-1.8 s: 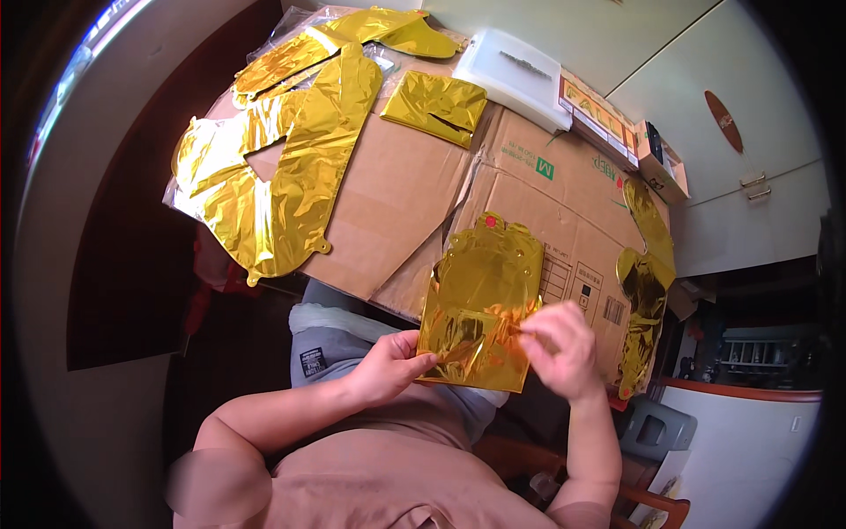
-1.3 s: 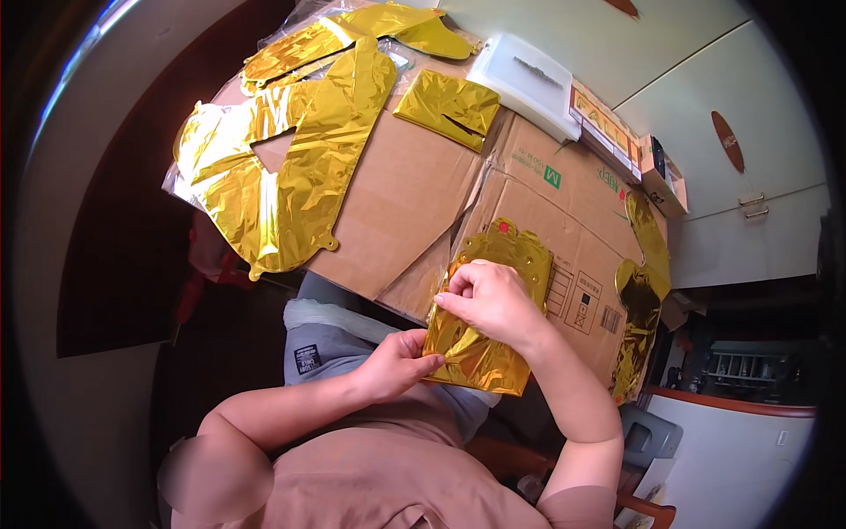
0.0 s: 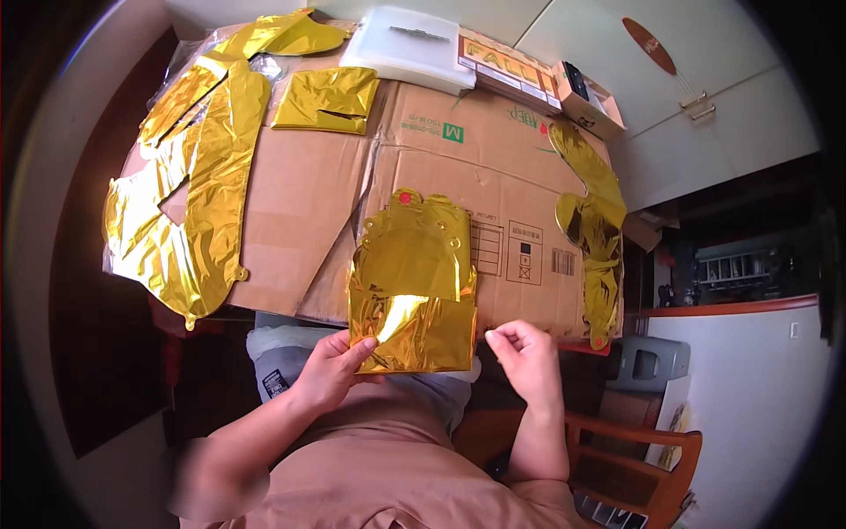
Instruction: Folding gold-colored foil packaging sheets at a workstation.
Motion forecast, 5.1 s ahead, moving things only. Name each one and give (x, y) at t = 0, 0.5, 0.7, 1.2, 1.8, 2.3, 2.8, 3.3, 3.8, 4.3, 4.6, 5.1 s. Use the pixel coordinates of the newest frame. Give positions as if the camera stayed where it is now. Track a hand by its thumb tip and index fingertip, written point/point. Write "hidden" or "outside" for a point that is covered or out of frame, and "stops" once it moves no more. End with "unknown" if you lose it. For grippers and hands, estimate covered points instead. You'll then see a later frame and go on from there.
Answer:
left hand: (370, 338)/(383, 340) (368, 339)/(382, 339) (376, 336)/(386, 336) (370, 352)/(382, 335) (370, 347)/(378, 329) (374, 353)/(385, 334) (368, 349)/(379, 333) (338, 324)/(369, 324) (359, 337)/(385, 339) (379, 349)/(386, 350) (349, 315)/(347, 297) (368, 313)/(379, 288)
right hand: (490, 333)/(494, 336) (479, 325)/(488, 311) (435, 340)/(446, 289) (468, 301)/(482, 262) (473, 312)/(483, 289) (473, 320)/(474, 319) (467, 320)/(472, 322) (468, 348)/(474, 339) (470, 349)/(478, 331) (471, 347)/(480, 325) (472, 343)/(481, 322) (483, 344)/(492, 322)

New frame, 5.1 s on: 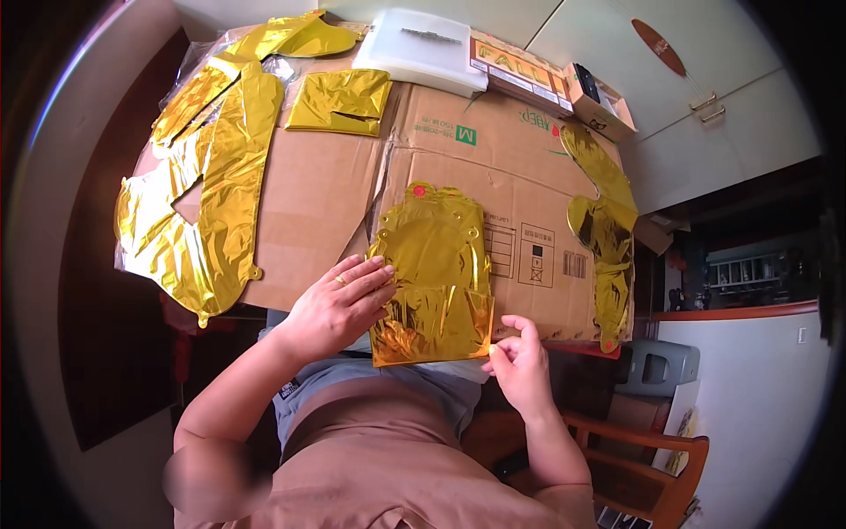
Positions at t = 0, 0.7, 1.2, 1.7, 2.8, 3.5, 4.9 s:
gold foil balloon sheet with red valve dot: (431, 278) (432, 278) (429, 279) (430, 283) (432, 279) (431, 253) (430, 285)
left hand: (381, 312)/(392, 288) (378, 314)/(388, 291) (363, 330)/(378, 317) (367, 331)/(374, 318) (371, 309)/(377, 299) (364, 288)/(365, 271) (369, 307)/(374, 299)
right hand: (494, 345)/(503, 323) (474, 347)/(475, 294) (483, 331)/(481, 315) (490, 319)/(485, 298) (492, 306)/(488, 298) (484, 294)/(493, 297) (482, 315)/(481, 301)

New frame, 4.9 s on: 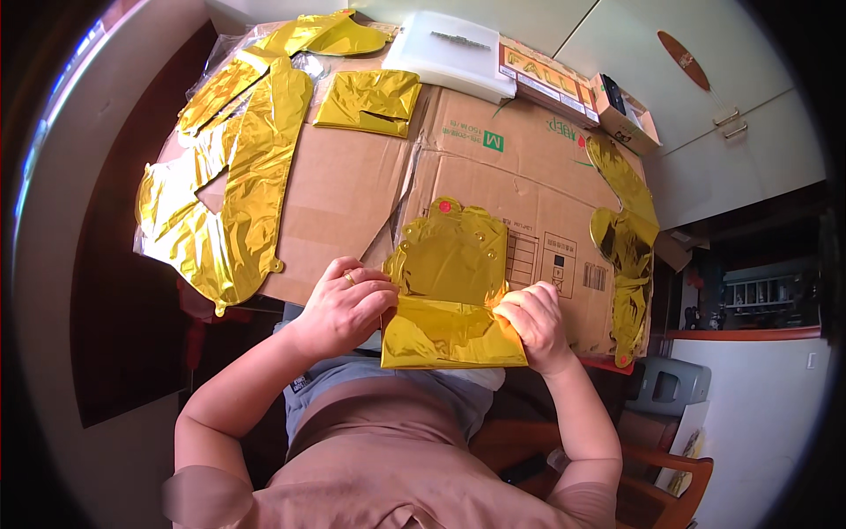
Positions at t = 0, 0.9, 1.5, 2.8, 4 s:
gold foil balloon sheet with red valve dot: (451, 288) (453, 278) (449, 288) (459, 256) (450, 255)
left hand: (389, 307)/(394, 299) (381, 300)/(388, 291) (384, 308)/(396, 299) (389, 275)/(388, 239) (392, 287)/(368, 215)
right hand: (501, 321)/(501, 307) (506, 310)/(506, 301) (504, 312)/(501, 303) (499, 292)/(499, 288) (503, 280)/(523, 295)

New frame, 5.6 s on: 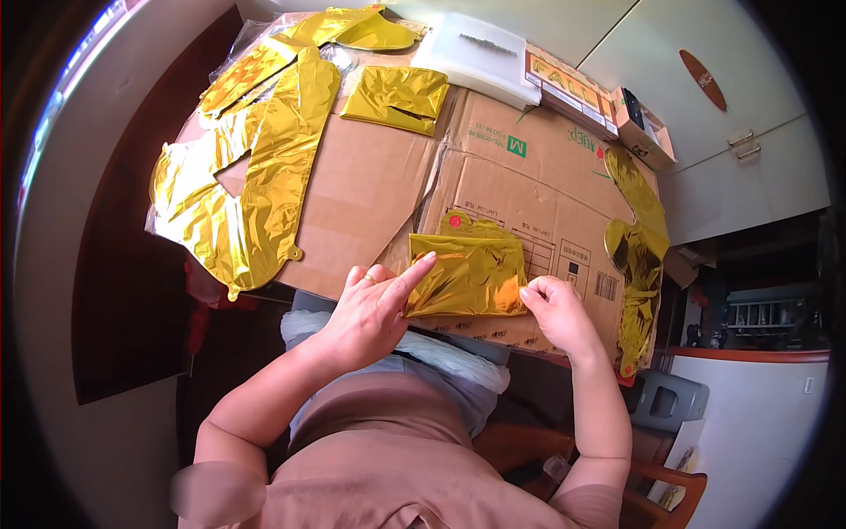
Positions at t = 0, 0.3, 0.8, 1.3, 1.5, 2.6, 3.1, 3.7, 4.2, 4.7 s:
gold foil balloon sheet with red valve dot: (467, 271) (466, 268) (464, 278) (451, 284) (451, 283) (473, 284) (459, 282) (446, 284) stops
left hand: (397, 311)/(430, 252) (403, 314)/(427, 287) (389, 327)/(405, 292) (442, 337)/(439, 264) (439, 339)/(438, 267) (467, 331)/(468, 262) (459, 338)/(457, 249) (394, 353)/(389, 331) (405, 316)/(415, 333) (397, 306)/(414, 333)
right hand: (522, 291)/(529, 301) (521, 293)/(529, 301) (523, 298)/(537, 274) (450, 312)/(463, 255) (452, 313)/(469, 254) (484, 300)/(507, 248) (447, 311)/(459, 251) (445, 315)/(460, 248) (425, 333)/(423, 272) (418, 338)/(408, 280)

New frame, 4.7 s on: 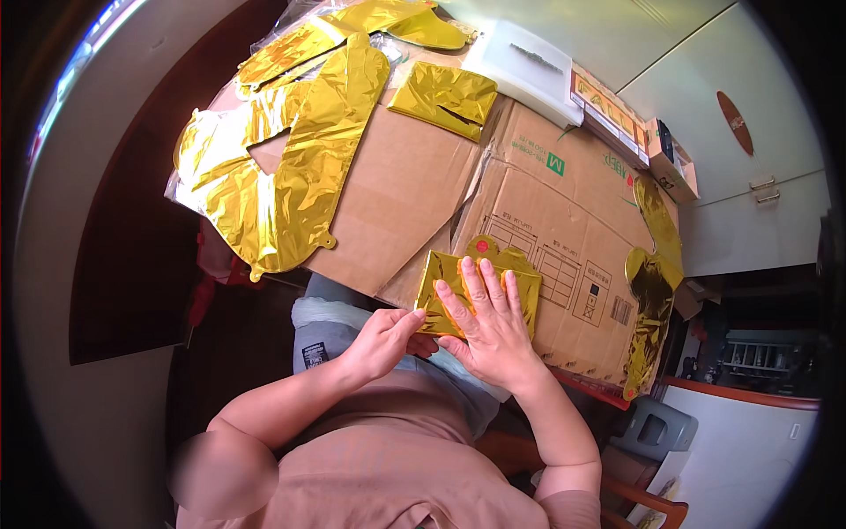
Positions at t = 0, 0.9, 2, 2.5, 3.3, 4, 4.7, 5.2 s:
gold foil balloon sheet with red valve dot: (476, 295) (464, 342) (463, 379) (469, 357) (471, 363) (506, 288) (503, 294) (492, 293)
left hand: (422, 306)/(434, 335) (438, 345)/(448, 342) (427, 377)/(430, 372) (439, 353)/(444, 354) (429, 357)/(434, 353) (476, 328)/(507, 260) (453, 307)/(469, 298) (441, 289)/(466, 275)
right hand: (439, 340)/(438, 282) (523, 314)/(542, 281) (491, 363)/(485, 353) (497, 332)/(503, 321) (516, 334)/(505, 316) (523, 326)/(528, 308) (527, 357)/(542, 335) (492, 339)/(498, 330)

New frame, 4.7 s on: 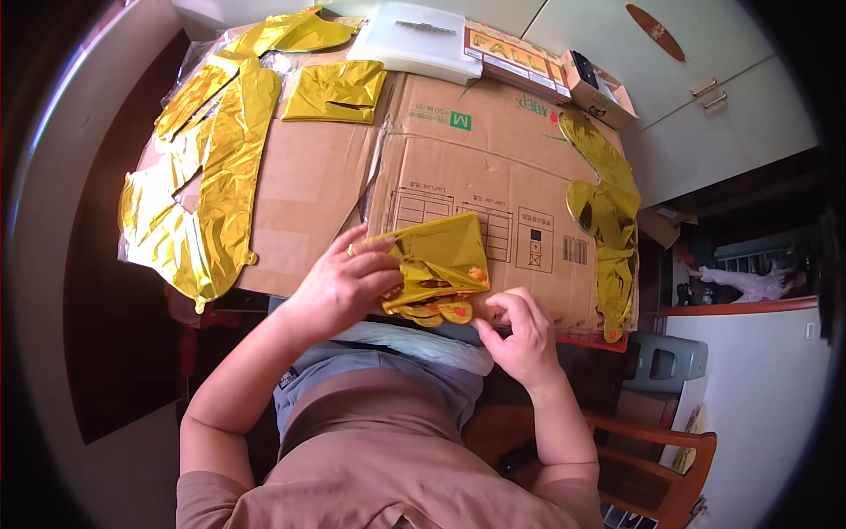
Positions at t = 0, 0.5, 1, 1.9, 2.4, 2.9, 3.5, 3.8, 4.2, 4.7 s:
gold foil balloon sheet with red valve dot: (434, 264) (421, 266) (422, 264) (425, 247) (426, 249) (426, 259) (425, 256) (422, 257) (415, 275) (413, 273)
left hand: (386, 290)/(398, 277) (370, 276)/(388, 256) (376, 315)/(384, 307) (387, 288)/(387, 279) (382, 288)/(400, 274) (393, 322)/(406, 284) (381, 313)/(396, 297) (383, 315)/(399, 294) (386, 329)/(405, 317) (385, 333)/(405, 320)
right hand: (481, 323)/(487, 296) (437, 313)/(436, 302) (441, 315)/(434, 305) (436, 293)/(451, 284) (430, 280)/(450, 279) (464, 297)/(465, 284) (465, 301)/(455, 284) (458, 305)/(452, 252) (457, 317)/(444, 273) (462, 298)/(452, 272)

